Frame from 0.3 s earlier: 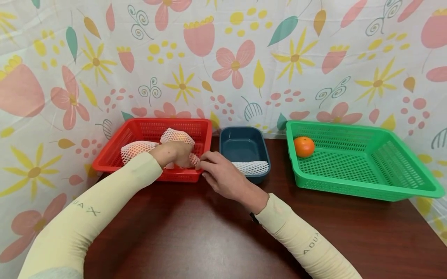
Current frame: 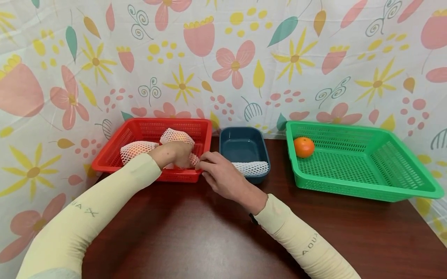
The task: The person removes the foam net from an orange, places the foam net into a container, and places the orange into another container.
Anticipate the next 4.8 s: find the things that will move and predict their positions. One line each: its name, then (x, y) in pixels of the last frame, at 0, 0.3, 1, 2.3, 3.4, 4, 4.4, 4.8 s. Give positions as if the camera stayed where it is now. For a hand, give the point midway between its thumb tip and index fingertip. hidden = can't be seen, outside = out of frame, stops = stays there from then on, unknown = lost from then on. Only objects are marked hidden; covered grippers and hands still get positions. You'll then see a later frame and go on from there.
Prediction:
orange: hidden hidden (186, 157) (188, 146) (194, 140) (196, 139) (204, 142) (212, 146)
white foam net: (189, 161) (189, 161) (188, 157) (189, 147) (195, 140) (198, 139) (205, 143) (212, 147)
left hand: (201, 158) (200, 161) (204, 155) (203, 146) (204, 139) (207, 136) (216, 138) (222, 143)
right hand: (205, 173) (205, 173) (205, 173) (205, 172) (206, 173) (222, 163) (237, 147) (243, 146)

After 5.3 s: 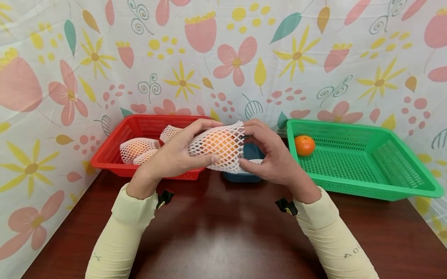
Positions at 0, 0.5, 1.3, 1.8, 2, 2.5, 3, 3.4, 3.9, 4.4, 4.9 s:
orange: (219, 146) (225, 146) (232, 148) (235, 148) (238, 148) (243, 149) (248, 150) (254, 146) (259, 143) (261, 139) (262, 135)
white foam net: (218, 146) (222, 148) (226, 149) (226, 148) (227, 148) (227, 146) (227, 146) (224, 144) (222, 141) (225, 137) (235, 138)
left hand: (227, 143) (231, 143) (237, 147) (236, 146) (235, 145) (234, 144) (232, 145) (228, 142) (225, 139) (226, 136) (234, 137)
right hand: (243, 150) (239, 153) (238, 155) (244, 153) (244, 152) (247, 151) (251, 152) (255, 148) (259, 143) (261, 139) (263, 135)

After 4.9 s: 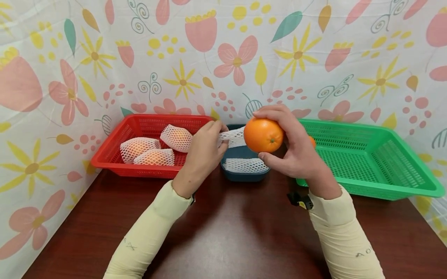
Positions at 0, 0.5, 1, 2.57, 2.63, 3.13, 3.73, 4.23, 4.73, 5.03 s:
orange: (263, 135) (286, 120) (304, 103) (324, 119) (324, 120) (331, 134) (330, 144) (328, 147) stops
white foam net: (236, 138) (247, 141) (252, 149) (252, 157) (252, 159) (252, 164) stops
left hand: (235, 137) (243, 141) (250, 147) (254, 155) (256, 156) (259, 166) (257, 168) stops
right hand: (264, 135) (286, 118) (307, 100) (330, 115) (331, 117) (334, 129) (336, 142) (334, 143) unknown

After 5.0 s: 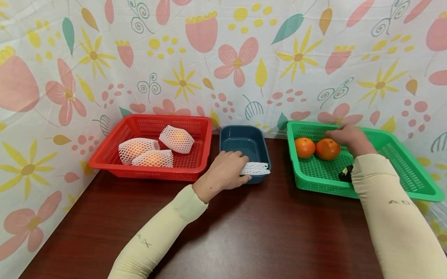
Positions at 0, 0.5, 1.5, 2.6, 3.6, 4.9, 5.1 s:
white foam net: (252, 167) (252, 162) (250, 160) stops
left hand: (255, 171) (257, 165) (257, 158) (236, 140) (222, 134) (207, 122) (207, 123)
right hand: (336, 135) (331, 112) (306, 109) (266, 130) (219, 153) (208, 169) (208, 170)

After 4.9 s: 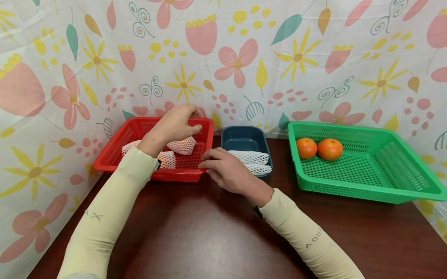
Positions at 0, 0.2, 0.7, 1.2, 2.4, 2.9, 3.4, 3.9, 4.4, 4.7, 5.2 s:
orange: (180, 143) (180, 143) (180, 143) (180, 143) (181, 140) (180, 142) (180, 141) (182, 138) (187, 133) (188, 130) (189, 121)
white foam net: (180, 144) (180, 144) (180, 144) (180, 144) (185, 142) (184, 143) (184, 142) (186, 140) (192, 136) (193, 133) (194, 122)
left hand: (208, 123) (208, 124) (205, 126) (199, 133) (189, 142) (188, 143) (189, 143) (191, 139) (197, 133) (198, 127) (196, 119)

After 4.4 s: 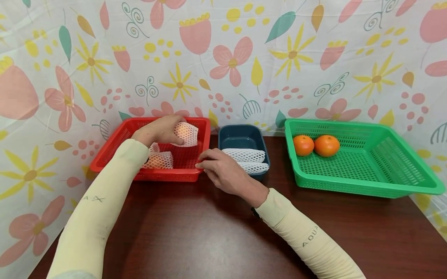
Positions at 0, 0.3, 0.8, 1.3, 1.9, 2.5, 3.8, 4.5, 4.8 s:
orange: (182, 133) (182, 129) (182, 120) (189, 122) (199, 126) (211, 139) (224, 158) (225, 154) (221, 146)
white foam net: (184, 134) (185, 131) (185, 120) (191, 123) (203, 127) (212, 139) (226, 160) (229, 154) (225, 148)
left hand: (193, 133) (195, 127) (192, 119) (200, 120) (212, 126) (221, 137) (232, 158) (233, 151) (229, 146)
right hand: (206, 171) (206, 171) (206, 171) (206, 171) (207, 169) (208, 170) (229, 156) (260, 136) (265, 139)

